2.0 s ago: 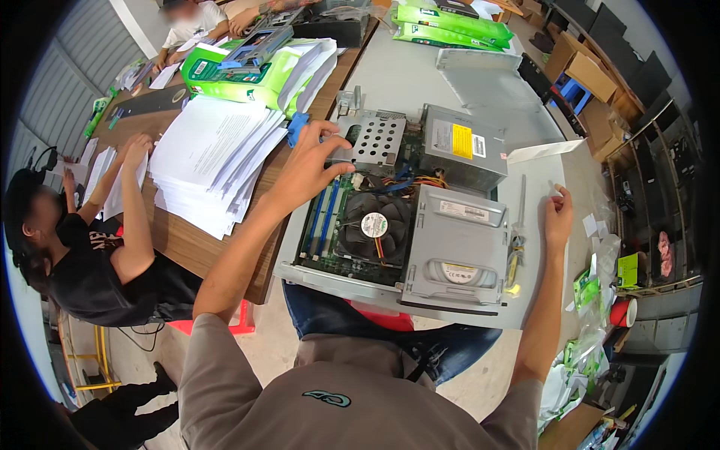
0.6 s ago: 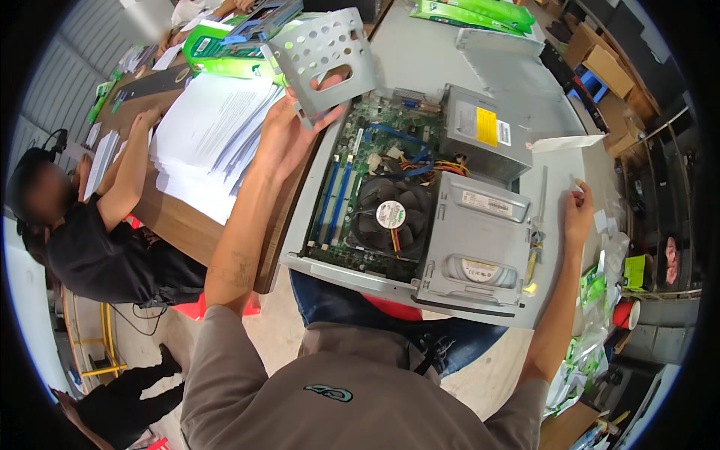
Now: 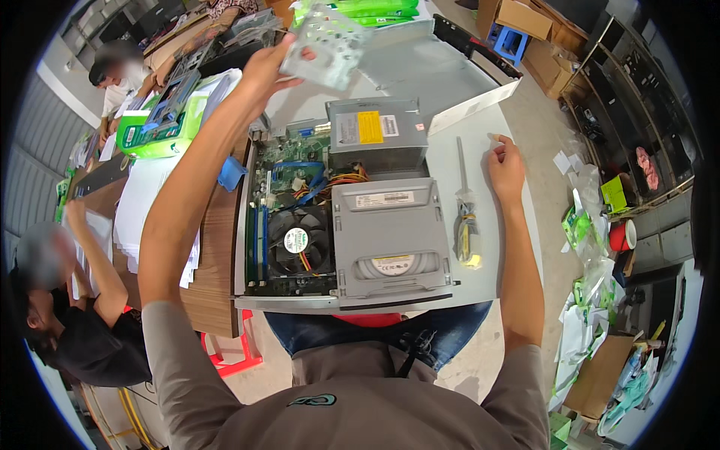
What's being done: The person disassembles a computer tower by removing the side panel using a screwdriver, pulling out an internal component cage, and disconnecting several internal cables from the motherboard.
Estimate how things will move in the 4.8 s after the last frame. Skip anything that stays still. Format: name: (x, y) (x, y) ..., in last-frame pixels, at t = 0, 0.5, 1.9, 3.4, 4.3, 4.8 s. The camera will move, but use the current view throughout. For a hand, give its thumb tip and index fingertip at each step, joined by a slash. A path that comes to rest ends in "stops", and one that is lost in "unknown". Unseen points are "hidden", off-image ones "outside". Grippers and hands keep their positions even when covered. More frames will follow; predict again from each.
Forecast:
perforated metal drive cage: (327, 47) (419, 88) (419, 88) (419, 88) (419, 88) hidden
left hand: (292, 35)/(305, 51) (388, 40)/(381, 56) (239, 175)/(250, 172) (359, 287)/(377, 241) (389, 288)/(423, 241) (325, 298)/(332, 282)

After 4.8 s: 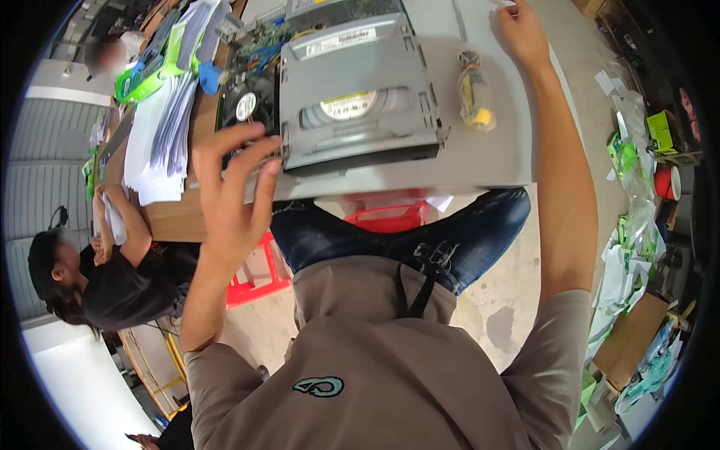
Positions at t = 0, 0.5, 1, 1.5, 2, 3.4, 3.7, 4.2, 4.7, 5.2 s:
left hand: (280, 168)/(279, 142) (345, 152)/(347, 134) (302, 169)/(290, 153) (293, 167)/(275, 144) (287, 163)/(268, 141) (305, 148)/(267, 135) (297, 150)/(267, 133) (301, 150)/(270, 133) (275, 163)/(272, 144) (325, 185)/(273, 141)
right hand: (505, 13)/(504, 1) (514, 2)/outside (415, 153)/(448, 117) (410, 143)/(454, 106) (416, 138)/(451, 103) (413, 137)/(448, 73) (418, 137)/(454, 72) (420, 136)/(458, 70) (382, 153)/(352, 104) (435, 138)/(442, 72)

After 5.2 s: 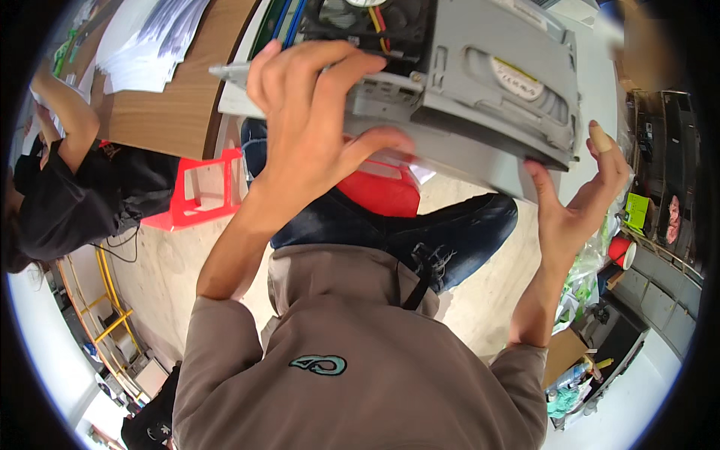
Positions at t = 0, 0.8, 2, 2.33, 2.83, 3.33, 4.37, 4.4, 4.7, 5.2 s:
left hand: (400, 145)/(376, 64) (412, 109)/(375, 45) (393, 110)/(359, 49) (401, 117)/(361, 56) (411, 126)/(372, 66) (408, 128)/(381, 71) (421, 104)/(402, 41) (429, 95)/(418, 29) (540, 6)/outside (536, 1)/outside
right hand: (536, 158)/(592, 124) (529, 150)/(603, 139) (520, 146)/(594, 134) (532, 158)/(598, 141) (530, 141)/(576, 87) (517, 163)/(583, 116) (567, 172)/(598, 157) (569, 169)/(593, 154) (547, 178)/(578, 161) (525, 178)/(566, 154)

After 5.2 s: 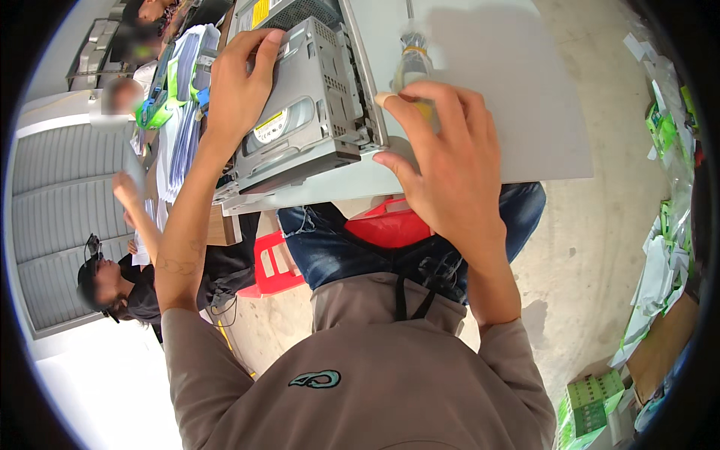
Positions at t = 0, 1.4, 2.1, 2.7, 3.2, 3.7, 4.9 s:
left hand: (276, 35)/(274, 39) (180, 154)/(180, 133) (155, 191)/(155, 167) (209, 182)/(215, 171) (221, 129)/(215, 115) (235, 120)/(232, 108) (226, 115)/(230, 109)
right hand: (391, 159)/(393, 108) (365, 139)/(380, 64) (215, 106)/(193, 58) (275, 18)/outside (412, 3)/outside (439, 20)/(441, 14) (440, 15)/(442, 12)

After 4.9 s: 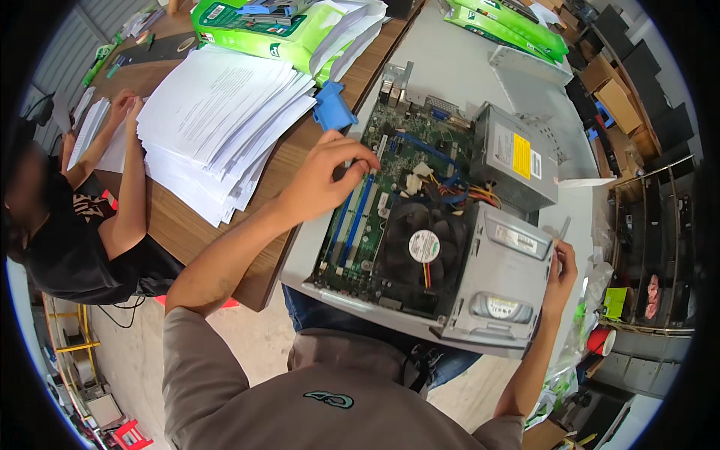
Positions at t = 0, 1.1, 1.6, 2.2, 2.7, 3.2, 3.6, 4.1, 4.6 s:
bunch of multicolored power wires and blue data cable: (459, 190) (459, 190) (459, 190) (459, 190) (459, 190) (459, 190) (459, 190) (457, 185) (462, 164)
left hand: (364, 165)/(373, 163) (368, 155)/(366, 150) (357, 187)/(356, 167) (346, 172)/(360, 164) (351, 171)/(367, 168) (364, 171)/(376, 167) (401, 272)/(429, 204) (422, 186)/(438, 146) (451, 141)/(457, 109)
right hand: (553, 251)/(553, 246) (556, 251)/(556, 240) (558, 258)/(559, 246) (567, 265)/(571, 252) (566, 257)/(574, 241) (560, 252)/(566, 237) (553, 246)/(558, 234) (549, 244)/(554, 231) (549, 244)/(553, 231)

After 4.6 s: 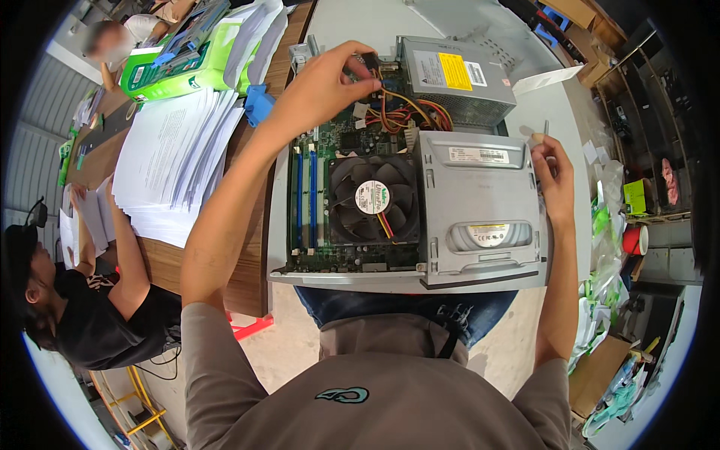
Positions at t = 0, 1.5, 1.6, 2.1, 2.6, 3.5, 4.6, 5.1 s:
screwdriver with plastic-wrapped yellow handle: (546, 129) (546, 129) (546, 129) (546, 129) (546, 129) (546, 129) (628, 249) (573, 211)
bunch of multicolored power wires and blue data cable: (401, 106) (421, 84) (411, 85) (395, 124) stops
left hand: (378, 88)/(373, 57) (439, 38)/(448, 22) (424, 38)/(433, 21) (409, 80)/(433, 72) (435, 136)/(447, 120) (441, 164)/(441, 122) (407, 278)/(415, 248) (423, 265)/(440, 247)
right hand: (535, 154)/(534, 140) (532, 159)/(534, 142) (531, 159)/(534, 141) (530, 159)/(533, 144) (545, 149)/(542, 137) (547, 154)/(549, 140) unknown

